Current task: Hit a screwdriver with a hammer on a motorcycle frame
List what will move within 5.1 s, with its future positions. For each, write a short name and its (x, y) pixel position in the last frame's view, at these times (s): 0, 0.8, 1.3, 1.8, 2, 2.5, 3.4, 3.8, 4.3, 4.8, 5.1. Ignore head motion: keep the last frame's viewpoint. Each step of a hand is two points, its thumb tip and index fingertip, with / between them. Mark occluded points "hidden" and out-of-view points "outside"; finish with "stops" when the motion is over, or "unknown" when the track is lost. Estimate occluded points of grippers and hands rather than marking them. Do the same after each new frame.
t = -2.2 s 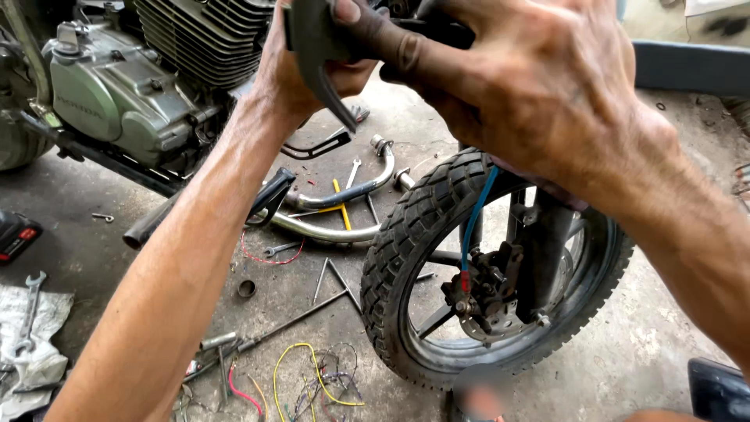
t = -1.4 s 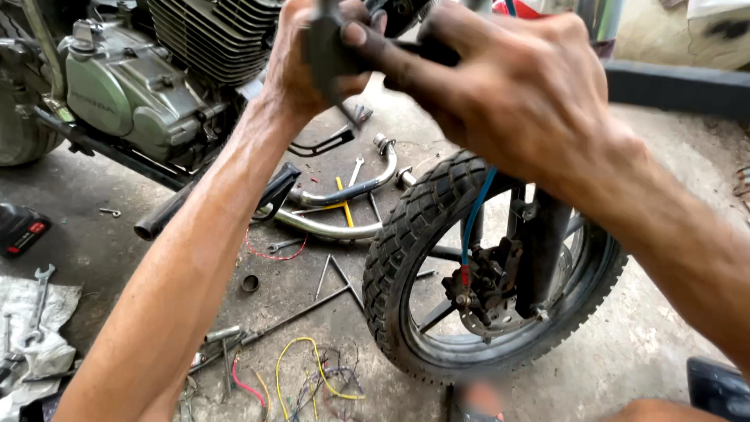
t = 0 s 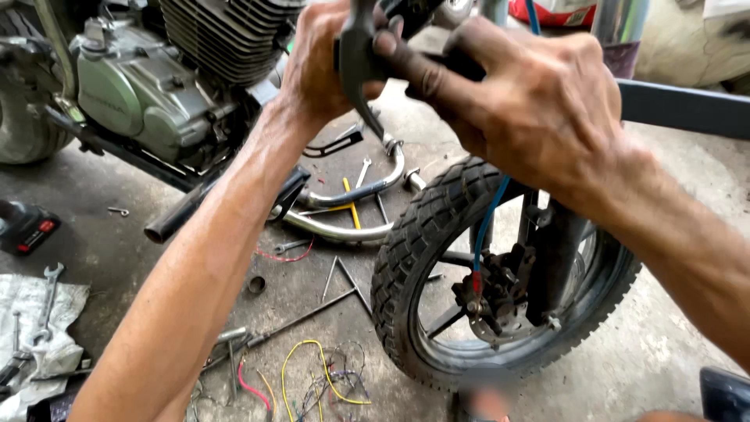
claw hammer with black handle: (445, 66) (541, 86) (493, 143) (502, 148) (505, 145) (458, 140) (494, 128) (496, 126) (503, 132) (499, 131) (507, 131)
screwdriver with red-orange handle: hidden (353, 51) (363, 50) (434, 27) (429, 23) (413, 32) (391, 45) (406, 49) (402, 37) (402, 35) (393, 23)
left hand: (383, 49)/(361, 51) (392, 25)/(374, 49) (413, 24)/(401, 46) (452, 1)/(432, 20) (420, 24)/(444, 4) (389, 26)/(344, 49) (427, 117)/(378, 109) (466, 103)/(420, 116) (467, 89)/(424, 105) (470, 79)/(432, 101) (437, 88)/(399, 103)
right hand: (428, 65)/(384, 34) (500, 61)/(501, 8) (463, 125)/(461, 110) (490, 141)/(481, 120) (487, 140)/(479, 118) (439, 134)/(443, 119) (472, 113)/(472, 104) (477, 114)/(477, 96) (487, 111)/(484, 113) (484, 110)/(481, 130) (492, 105)/(494, 103)

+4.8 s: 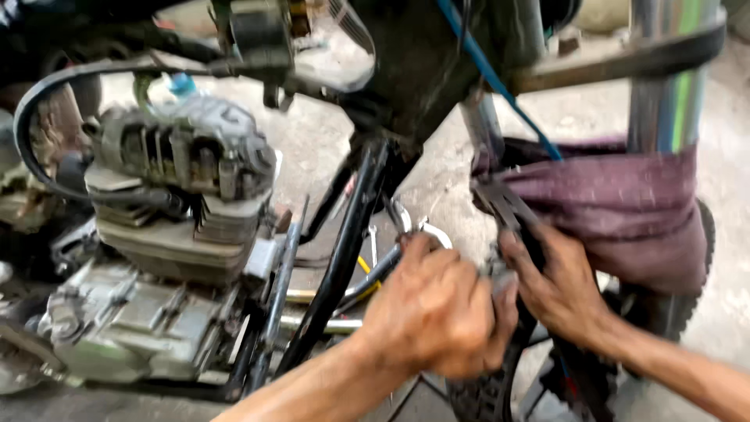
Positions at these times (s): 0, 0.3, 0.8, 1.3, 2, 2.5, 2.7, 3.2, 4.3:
claw hammer with black handle: (533, 249) (546, 254) (541, 249) (530, 254) (532, 259) (533, 264) (529, 264) (529, 253) (519, 262)
screwdriver with red-orange handle: (407, 239) (397, 247) (406, 216) (400, 236) (393, 236) (374, 236) (377, 247) (356, 237) (357, 227)
left hand: (516, 286)/(474, 308) (486, 321)/(442, 335) (427, 304)/(383, 319) (457, 324)/(417, 342) (482, 314)/(421, 324) (403, 295)/(372, 319) (406, 295)/(388, 317) (362, 284)/(345, 311) (392, 299)/(346, 319)
right hand: (509, 235)/(508, 244) (521, 239)/(512, 215) (517, 244)/(506, 206) (499, 245)/(497, 220) (503, 250)/(505, 210) (503, 255)/(506, 226) (500, 255)/(502, 218) (505, 245)/(509, 204) (491, 258)/(494, 216)

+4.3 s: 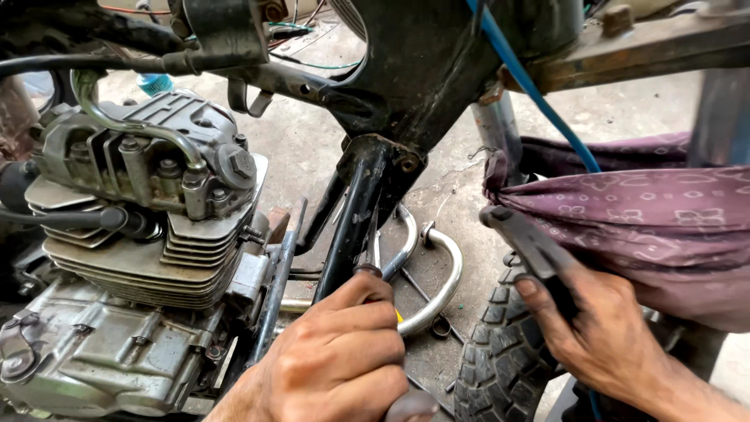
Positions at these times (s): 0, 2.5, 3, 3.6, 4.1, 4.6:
claw hammer with black handle: (560, 295) hidden hidden (455, 317) (430, 284) (425, 283)
screwdriver with red-orange handle: (368, 272) (389, 281) (388, 279) (389, 284) (379, 285) (381, 286)
left hand: (418, 385)/(353, 398) (406, 366)/(368, 386) (435, 357)/(378, 384) (411, 373)/(379, 382) (377, 344)/(394, 346) (378, 328)/(396, 341)

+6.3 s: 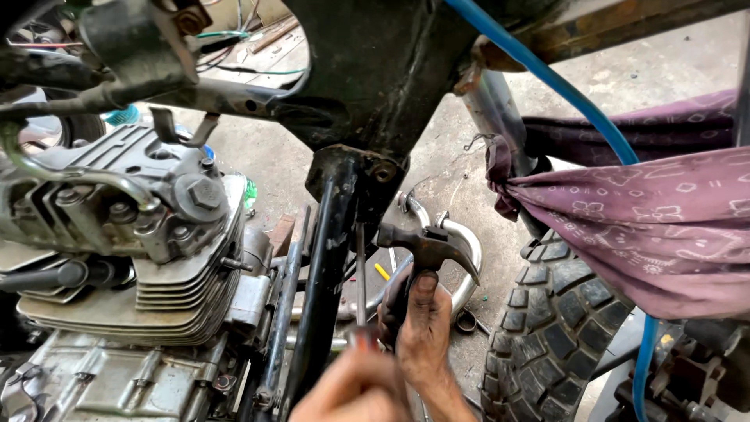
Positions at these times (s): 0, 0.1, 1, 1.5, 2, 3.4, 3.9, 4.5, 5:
claw hammer with black handle: (401, 299) (401, 295) (399, 302) (404, 286) (432, 295) (447, 343) (440, 347) (509, 358) (545, 348)
screwdriver with red-orange handle: hidden (346, 362) (352, 312) (389, 314) (393, 313) (388, 333) (359, 321) (362, 357) (435, 357)
right hand: (427, 280)/(387, 305) (427, 279)/(390, 303) (428, 277)/(390, 306) (396, 388)/(381, 409) (434, 386)/(401, 415) (462, 343)/(416, 364) (469, 343)/(416, 356) (551, 317)/(476, 323) (590, 295)/(512, 317)

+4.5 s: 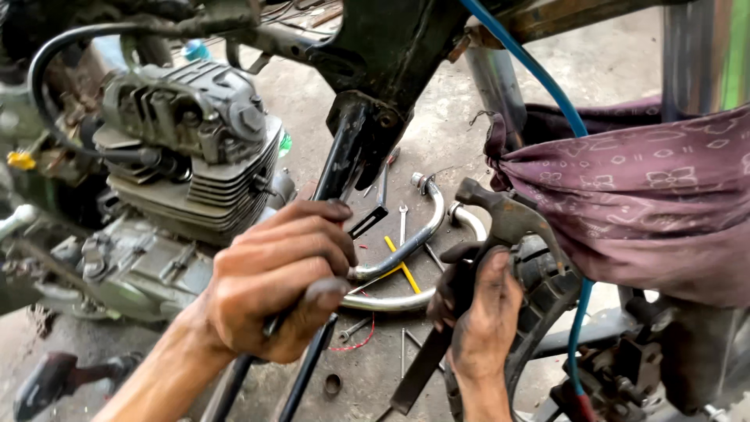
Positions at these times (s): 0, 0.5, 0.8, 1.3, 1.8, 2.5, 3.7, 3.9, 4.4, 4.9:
claw hammer with black handle: (464, 287) (494, 284) (495, 276) (492, 275) (379, 248) (382, 246) (402, 260) (406, 256) (413, 256) (445, 272)
screwdriver with red-orange handle: (337, 207) (384, 218) (381, 198) (359, 190) (331, 256) hidden (336, 226) (331, 230) (348, 209) hidden
left hand: (336, 291)/(328, 298) (401, 280)/(402, 313) (383, 256)/(409, 309) (303, 253)/(369, 306) (283, 221)/(286, 210) (289, 273)/(276, 247) (330, 229)/(300, 250) (328, 229)/(299, 249) (370, 243)/(339, 206) (369, 285)/(351, 219)
right hand: (500, 256)/(447, 262) (536, 245)/(475, 260) (530, 245)/(470, 260) (528, 245)/(471, 269) (350, 241)/(329, 224) (367, 228)/(354, 194) (430, 235)/(403, 222) (435, 234)/(403, 218) (443, 228)/(409, 218) (472, 244)/(430, 253)

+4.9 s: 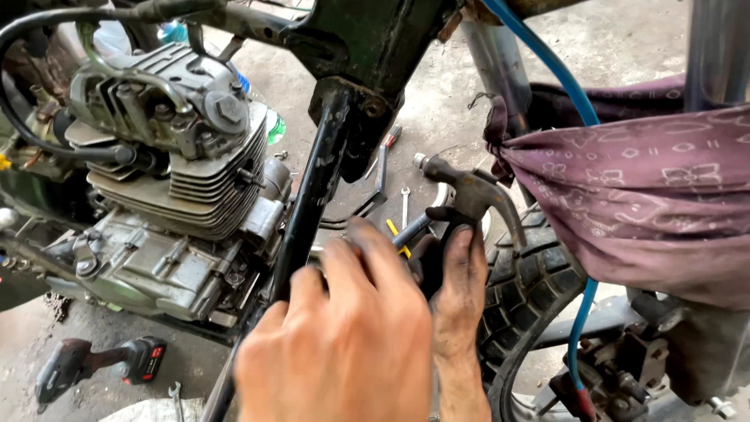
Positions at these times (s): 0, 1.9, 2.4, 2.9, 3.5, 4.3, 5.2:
claw hammer with black handle: (434, 260) (420, 288) (384, 273) (362, 197) (363, 194) (369, 190) (371, 191)
screwdriver with red-orange handle: hidden hidden hidden hidden (225, 176) (241, 181) (241, 195)
right hand: (461, 232)/(419, 240) (443, 251)/(414, 242) (404, 222)/(397, 225) (406, 96)/(366, 119) (411, 106)/(388, 77) (415, 99)/(392, 79) (424, 96)/(432, 81)

